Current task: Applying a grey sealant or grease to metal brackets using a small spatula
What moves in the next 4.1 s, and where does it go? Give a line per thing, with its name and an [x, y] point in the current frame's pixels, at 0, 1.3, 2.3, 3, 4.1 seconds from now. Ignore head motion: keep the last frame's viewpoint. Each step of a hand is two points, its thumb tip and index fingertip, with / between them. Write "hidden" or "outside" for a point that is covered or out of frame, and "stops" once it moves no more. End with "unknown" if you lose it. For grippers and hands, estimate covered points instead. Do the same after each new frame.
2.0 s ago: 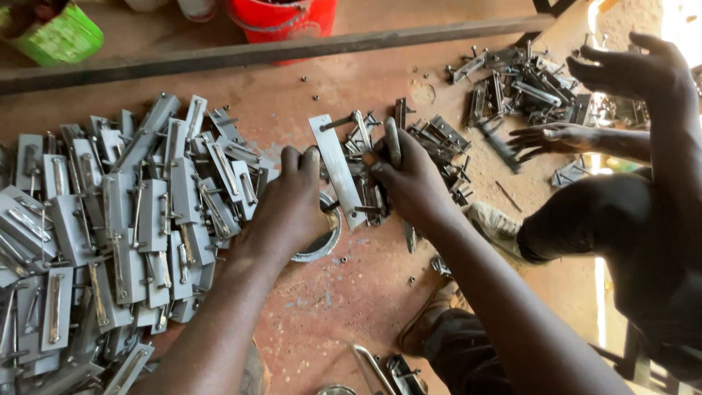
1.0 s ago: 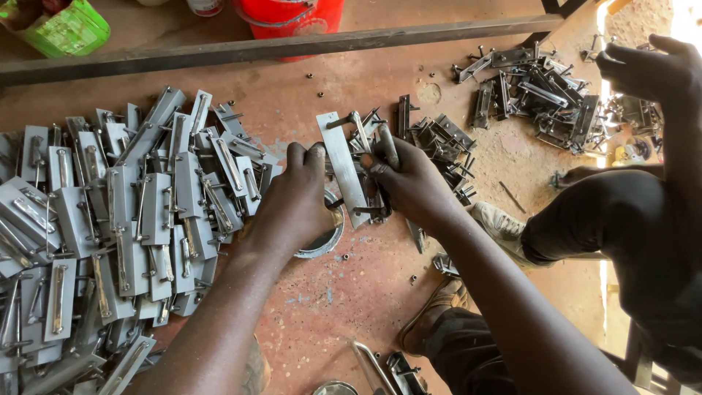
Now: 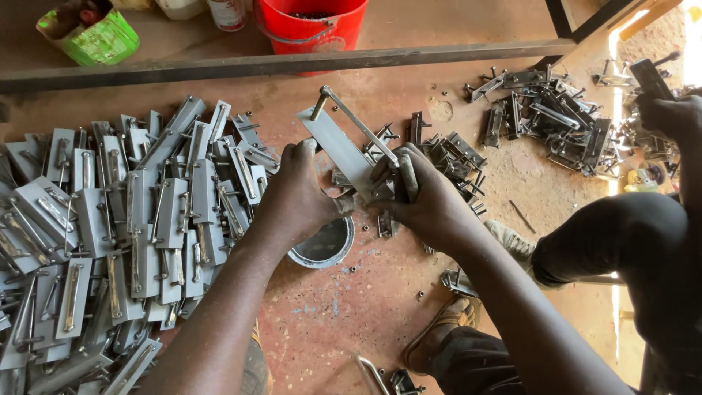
grey painted angle bracket with bolted bar: [340, 151] [351, 155] [343, 144] [332, 145] [390, 200]
flat grey paint brush: [409, 181] [408, 187] [403, 184] [438, 185] [426, 195]
left hand: [357, 199]/[314, 151] [380, 202]/[359, 155] [373, 202]/[326, 150] [339, 189]/[308, 139] [373, 247]/[372, 186]
right hand: [365, 209]/[377, 183] [376, 208]/[392, 188] [358, 202]/[376, 182] [399, 161]/[391, 148] [382, 170]/[400, 199]

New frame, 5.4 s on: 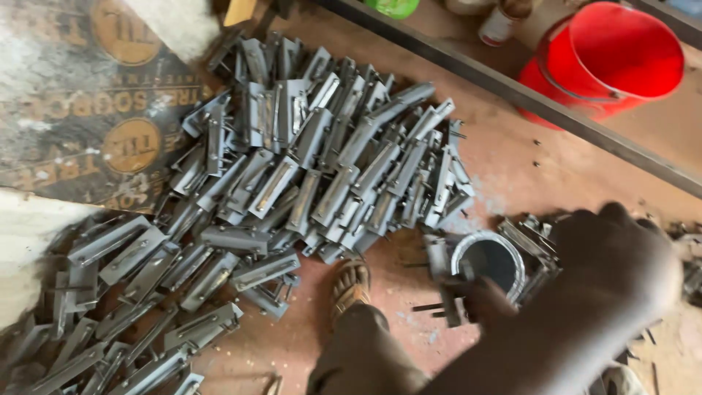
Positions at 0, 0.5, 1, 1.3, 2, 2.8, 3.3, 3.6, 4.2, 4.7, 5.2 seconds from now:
grey painted angle bracket with bolted bar: [444, 280] [247, 154] hidden hidden hidden hidden hidden hidden hidden hidden hidden
flat grey paint brush: hidden [293, 184] [426, 292] [489, 344] [530, 329] [694, 388] outside outside [659, 311] [654, 354] [678, 352]
steel angle bracket with two holes: [550, 291] [550, 291] [550, 291] [550, 291] [550, 301] outside outside [634, 227] outside outside outside
thin metal bar with two long bolts: hidden hidden hidden hidden hidden [653, 332] [647, 241] [566, 184] [649, 271] [660, 276] [659, 287]
right hand: [428, 273]/[437, 286] [264, 189]/[271, 189] [428, 298]/[426, 301] [481, 308]/[481, 316] [521, 308]/[522, 307] [683, 327]/[674, 326] outside/[696, 314] outside [625, 302]/[639, 308] [649, 290]/[646, 302] [660, 287]/[665, 306]

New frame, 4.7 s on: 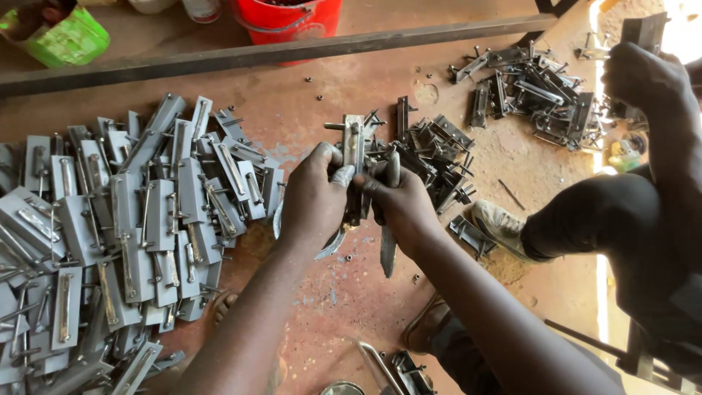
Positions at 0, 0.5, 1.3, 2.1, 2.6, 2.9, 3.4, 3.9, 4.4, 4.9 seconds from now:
flat grey paint brush: [389, 219] [398, 207] [401, 207] [407, 201] [386, 214] [385, 214] [397, 212] [424, 216] [409, 213] [446, 202]
steel angle bracket with two holes: [353, 170] [390, 172] [385, 170] [373, 179] [342, 192] [334, 180] [374, 172] [348, 183] [409, 198] [449, 180]
thin metal bar with two long bolts: [353, 159] [361, 166] [349, 175] [346, 174] [346, 182] [315, 131] [341, 164] [307, 164] [349, 172] [374, 189]
left hand: [349, 169]/[343, 167] [351, 181]/[353, 179] [344, 159]/[345, 157] [355, 159]/[356, 168] [341, 139]/[330, 169] [305, 118]/[302, 158] [346, 158]/[363, 160] [330, 171]/[321, 175] [364, 182]/[357, 193] [374, 209]/[371, 214]
right hand: [352, 176]/[365, 183] [355, 169]/[373, 179] [365, 164]/[377, 172] [379, 156]/[382, 168] [347, 180]/[357, 190] [362, 162]/[369, 178] [378, 141]/[383, 162] [391, 194]/[392, 199] [378, 171]/[383, 178] [415, 148]/[423, 157]

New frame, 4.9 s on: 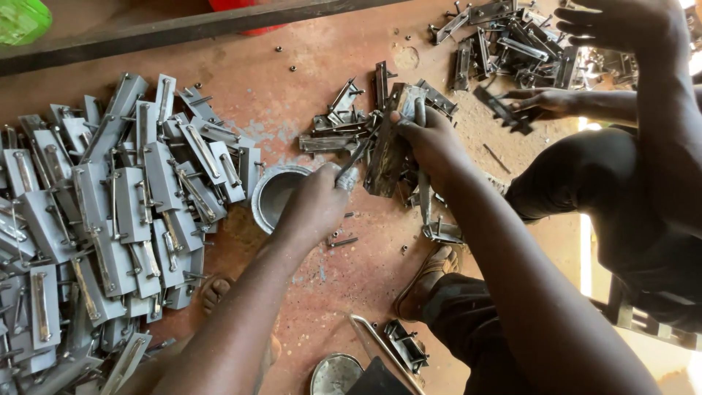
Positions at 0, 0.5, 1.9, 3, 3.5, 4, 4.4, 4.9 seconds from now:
flat grey paint brush: [423, 170] [416, 167] hidden [348, 127] [348, 105] [324, 94] [388, 96] [366, 93]
steel angle bracket with two holes: [393, 140] [399, 117] [195, 56] [251, 102] [291, 121] [292, 130] [266, 101] [288, 108]
thin metal bar with two long bolts: [352, 162] [319, 235] [309, 260] stops
left hand: [345, 182]/[345, 188] [350, 168]/[349, 185] [169, 85]/[184, 72] [205, 112]/[218, 108] [250, 132]/[259, 132] [260, 129]/[266, 124] [217, 113]/[225, 95] [239, 124]/[246, 110]
right hand: [387, 115]/[397, 124] [416, 85]/[414, 101] [280, 189]/[276, 189] [383, 101]/[369, 115] [370, 93]/[376, 103] [349, 82]/[355, 91] [397, 81]/[405, 88] [384, 77]/[391, 82]

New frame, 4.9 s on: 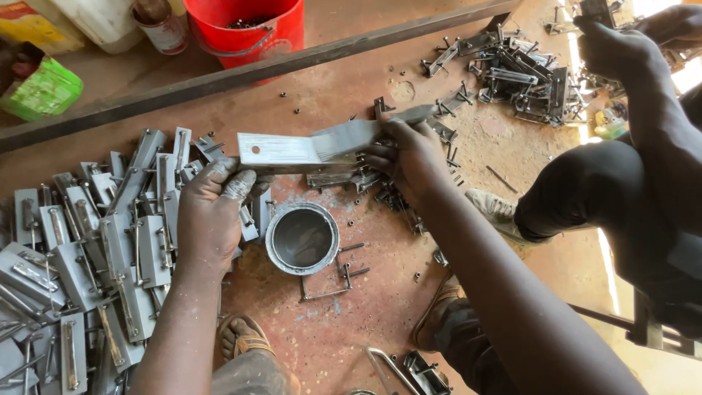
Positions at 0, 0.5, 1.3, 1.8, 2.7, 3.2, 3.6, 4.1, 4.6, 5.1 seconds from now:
flat grey paint brush: [367, 132] [350, 133] [359, 141] [350, 139] [370, 123] [331, 141] [397, 128] [353, 133] [404, 133] [398, 127]
steel angle bracket with two holes: [296, 154] [297, 181] [283, 165] [278, 163] [258, 150] [274, 160] [292, 166] [329, 187] [261, 212] [268, 193]
left hand: [253, 172]/[259, 159] [249, 179]/[256, 178] [237, 169]/[242, 169] [234, 172]/[235, 167] [207, 169]/[206, 164] [241, 164]/[248, 159] [255, 173]/[261, 163] [293, 188]/[301, 180] [232, 208]/[255, 191] [244, 202]/[246, 199]
right hand: [383, 117]/[390, 120] [368, 124]/[373, 123] [363, 134]/[370, 128] [360, 128]/[366, 126] [379, 114]/[386, 113] [339, 132]/[343, 125] [400, 116]/[402, 111] [365, 113]/[364, 110] [410, 114]/[414, 115] [410, 109]/[412, 111]

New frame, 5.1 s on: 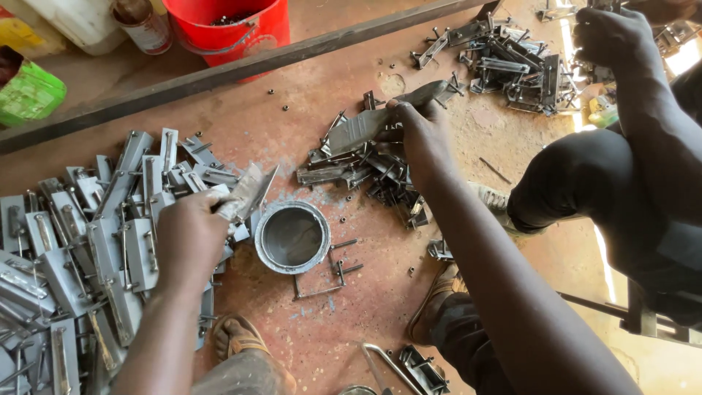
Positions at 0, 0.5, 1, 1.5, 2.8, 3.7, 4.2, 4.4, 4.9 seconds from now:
flat grey paint brush: [378, 121] [347, 149] [285, 208] [284, 214] [301, 157] [338, 126] [352, 131] [339, 132] [326, 164]
steel angle bracket with two holes: [248, 193] [241, 210] [263, 199] [275, 202] [255, 179] [255, 175] [242, 172] [260, 181] [290, 191]
left hand: [222, 203]/[226, 201] [203, 211]/[211, 202] [241, 196]/[245, 188] [265, 203]/[267, 200] [213, 180]/[220, 171] [199, 177]/[202, 171] [182, 179]/[185, 170] [204, 184]/[208, 175] [252, 197]/[258, 187]
right hand: [389, 102]/[392, 104] [352, 130]/[355, 132] [289, 217]/[281, 203] [292, 213]/[293, 205] [295, 157]/[293, 147] [326, 124]/[327, 112] [343, 129]/[342, 125] [337, 115]/[339, 120] [324, 144]/[329, 156]

